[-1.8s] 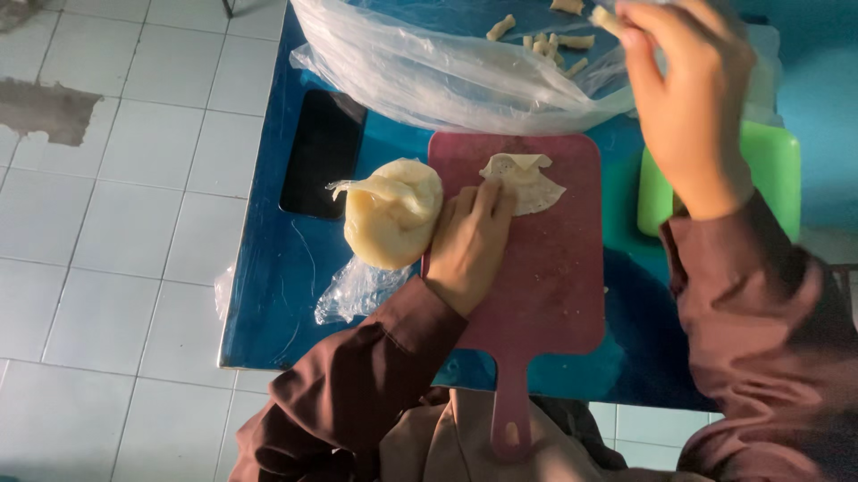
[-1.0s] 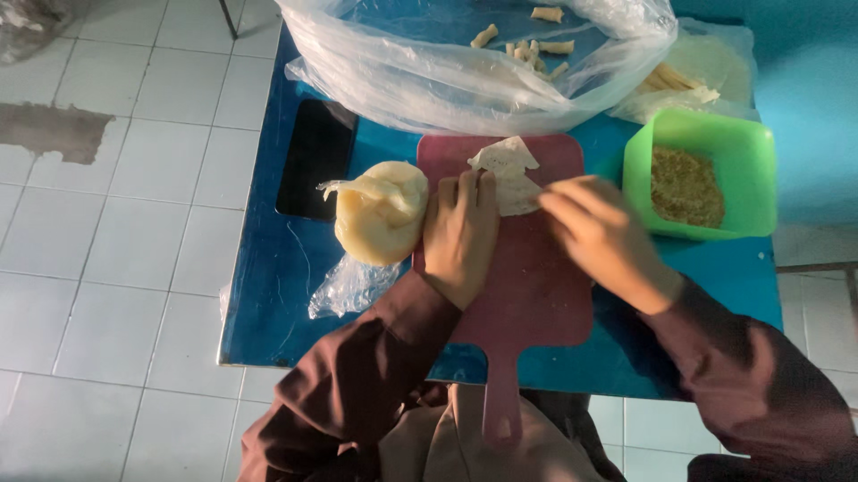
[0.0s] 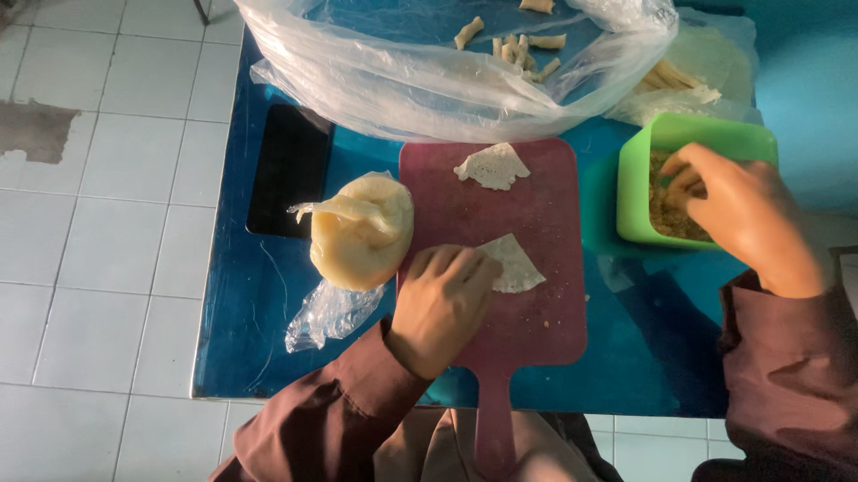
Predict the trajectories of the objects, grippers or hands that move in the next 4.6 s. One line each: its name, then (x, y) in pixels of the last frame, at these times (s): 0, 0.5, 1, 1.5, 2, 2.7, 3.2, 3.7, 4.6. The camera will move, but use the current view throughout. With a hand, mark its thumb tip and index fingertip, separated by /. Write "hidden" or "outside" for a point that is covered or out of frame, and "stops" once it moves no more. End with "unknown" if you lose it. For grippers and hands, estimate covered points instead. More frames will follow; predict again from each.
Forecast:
thin triangular pastry wrapper: (508, 265) (504, 295) (488, 295) (499, 289) (500, 289) (507, 293) (497, 292) stops
left hand: (481, 284)/(490, 265) (470, 295)/(462, 282) (475, 289)/(459, 268) (475, 289)/(472, 276) (478, 310)/(487, 293) (480, 314)/(489, 299) (480, 317)/(490, 289) (478, 313)/(482, 291) (481, 322)/(493, 299)
right hand: (687, 200)/(670, 172) (570, 262)/(567, 236) (502, 298)/(477, 259) (530, 282)/(504, 247) (530, 299)/(526, 253) (536, 300)/(538, 249) (514, 313)/(506, 272) (521, 313)/(510, 285) (507, 336)/(498, 279)

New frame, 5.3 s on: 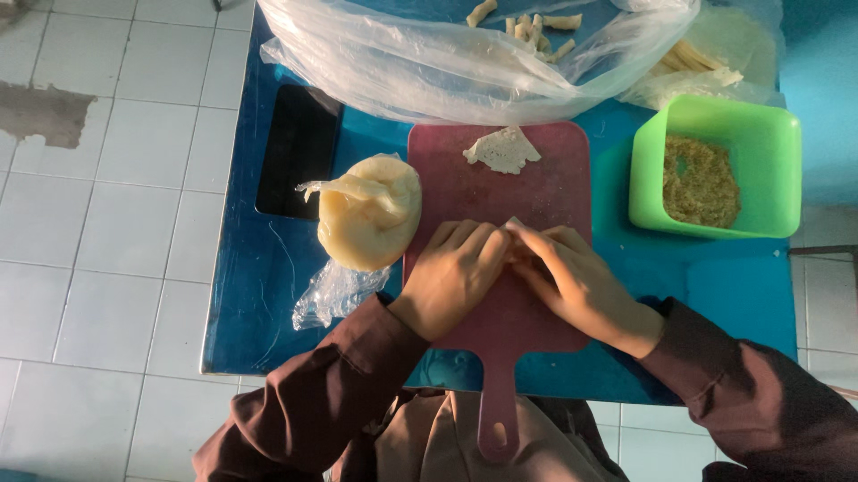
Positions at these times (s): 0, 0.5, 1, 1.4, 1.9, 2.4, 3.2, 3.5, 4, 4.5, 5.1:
thin triangular pastry wrapper: (513, 238) (513, 241) (511, 234) (512, 232) (511, 236) (505, 233) (507, 230) (511, 226) (505, 220) (503, 216) (557, 129)
left hand: (501, 259)/(503, 243) (501, 250)/(498, 235) (493, 274)/(510, 252) (490, 267)/(511, 243) (503, 247)/(490, 237) (489, 256)/(503, 233) (495, 242)/(500, 224) (492, 239)/(502, 218) (481, 247)/(495, 206) (480, 206)/(472, 150) (480, 182)/(483, 140)
right hand: (519, 277)/(511, 222) (519, 273)/(511, 215) (524, 255)/(518, 203) (530, 261)/(514, 228) (522, 253)/(517, 208) (523, 251)/(505, 208) (533, 243)/(511, 213) (535, 239)/(513, 209) (539, 240)/(512, 201) (527, 229)/(508, 190) (589, 135)/(575, 71)

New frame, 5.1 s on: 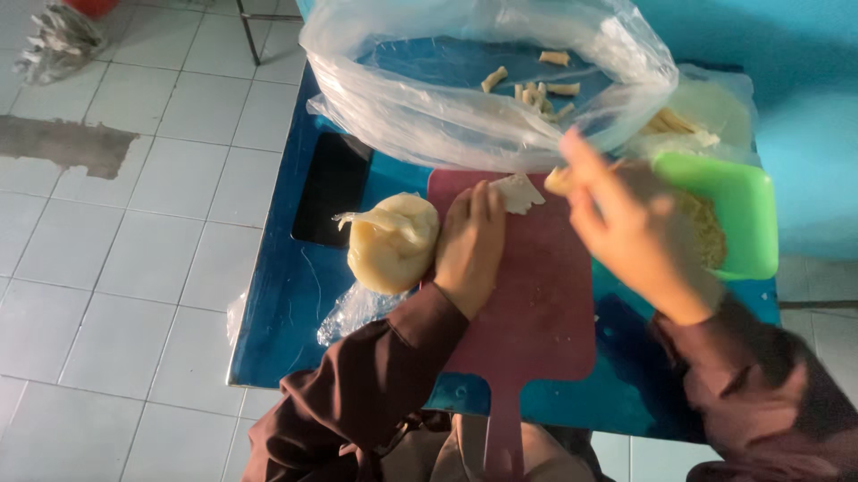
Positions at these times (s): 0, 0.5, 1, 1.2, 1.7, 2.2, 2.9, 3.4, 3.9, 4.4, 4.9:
ragged thin pastry wrapper: (516, 193) (499, 188) (513, 184) (519, 183) (517, 239) (511, 258) (498, 263) (500, 263) (507, 254) stops
left hand: (492, 221)/(496, 187) (510, 221)/(516, 210) (514, 211)/(521, 194) (513, 206)/(518, 196) (491, 274)/(509, 237) (483, 274)/(494, 246) (484, 263)/(475, 240) (483, 254)/(473, 239) (486, 262)/(479, 245) (494, 270)/(477, 248) (486, 263)/(476, 247)
right hand: (584, 186)/(572, 138) (521, 175)/(482, 131) (548, 201)/(518, 156) (632, 173)/(632, 150) (661, 227)/(660, 196) (674, 228)/(665, 199) (500, 257)/(489, 223) (505, 261)/(486, 220) (577, 237)/(551, 205) (660, 223)/(657, 200) (526, 248)/(517, 223)

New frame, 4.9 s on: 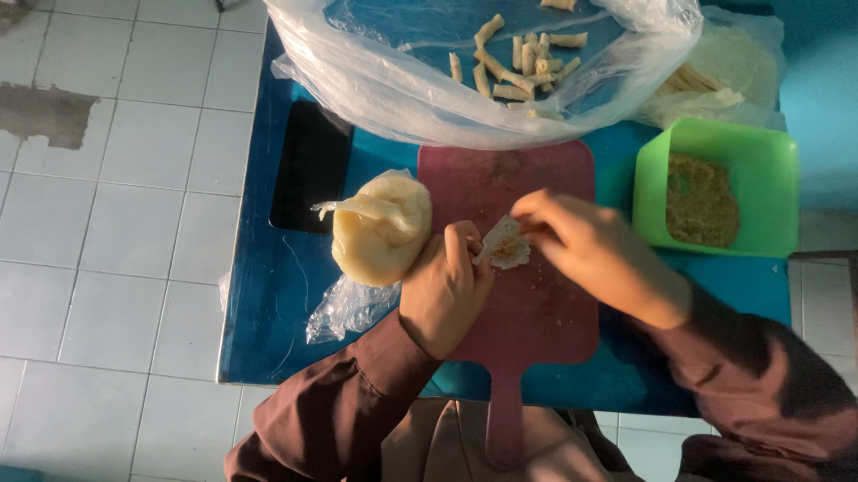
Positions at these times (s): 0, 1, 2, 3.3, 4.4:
left hand: (484, 253)/(473, 237) (509, 248)/(486, 231) (495, 270)/(513, 240) (500, 243)/(497, 228) (495, 250)/(492, 238)

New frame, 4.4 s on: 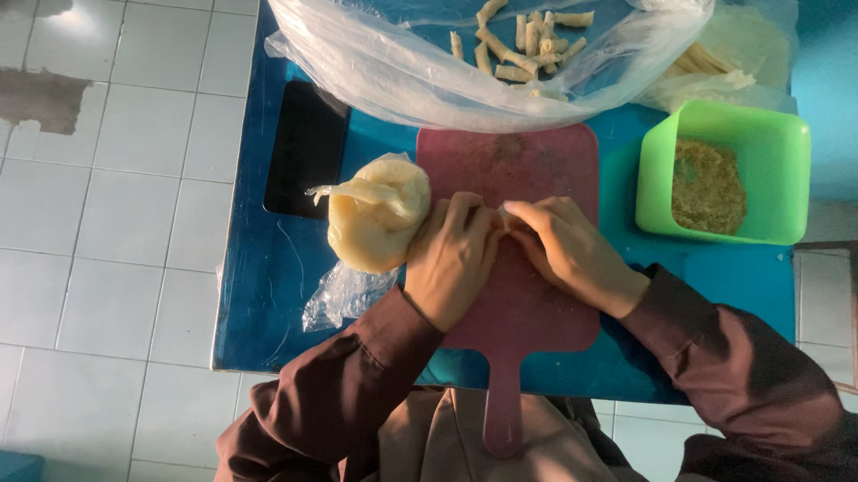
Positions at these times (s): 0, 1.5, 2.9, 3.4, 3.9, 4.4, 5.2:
ragged thin pastry wrapper: (504, 220) (512, 227) (517, 220) (507, 218) (512, 197) hidden hidden
left hand: (496, 234)/(493, 222) (496, 249)/(505, 226) (491, 243)/(505, 214) (493, 242)/(498, 207) (467, 247)/(485, 201) (471, 247)/(493, 213) (528, 263)/(522, 249)
right hand: (519, 236)/(509, 203) (522, 244)/(518, 231) (530, 233)/(518, 216) (536, 235)/(517, 212) (522, 205)/(515, 191) (585, 87)/(589, 82) (741, 192)/(744, 168)

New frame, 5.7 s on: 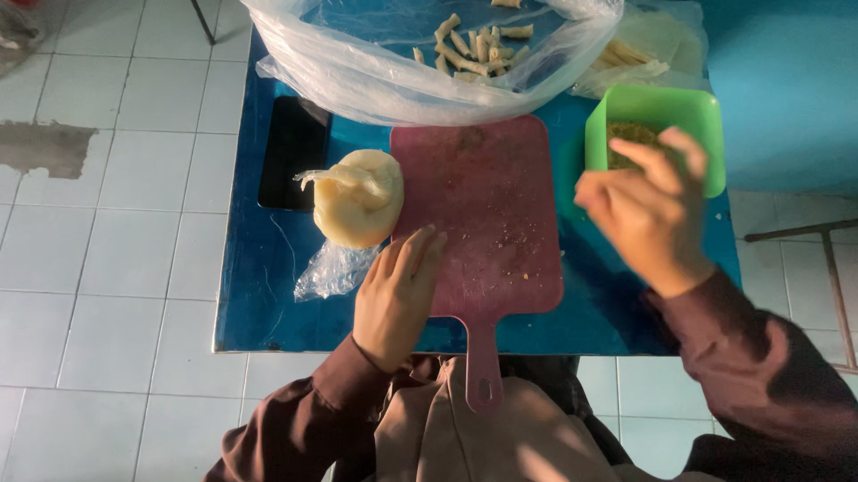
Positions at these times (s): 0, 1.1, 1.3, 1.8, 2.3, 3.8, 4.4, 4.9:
stack of triangular pastry wrappers: hidden hidden hidden hidden (628, 44) (468, 153) (499, 177) (482, 154)
left hand: (428, 273)/(439, 234) (406, 265)/(419, 224) (415, 262)/(426, 226) (584, 197)/(608, 123) (504, 154)/(518, 128) (461, 189)/(468, 139) (454, 181)/(489, 176) (462, 189)/(488, 156)
right hand: (584, 191)/(590, 168) (481, 244)/(496, 171) (487, 220)/(524, 150) (655, 92)/(561, 89) (664, 17)/(661, 2) (499, 188)/(500, 158) (504, 167)/(515, 128) (484, 191)/(483, 178)

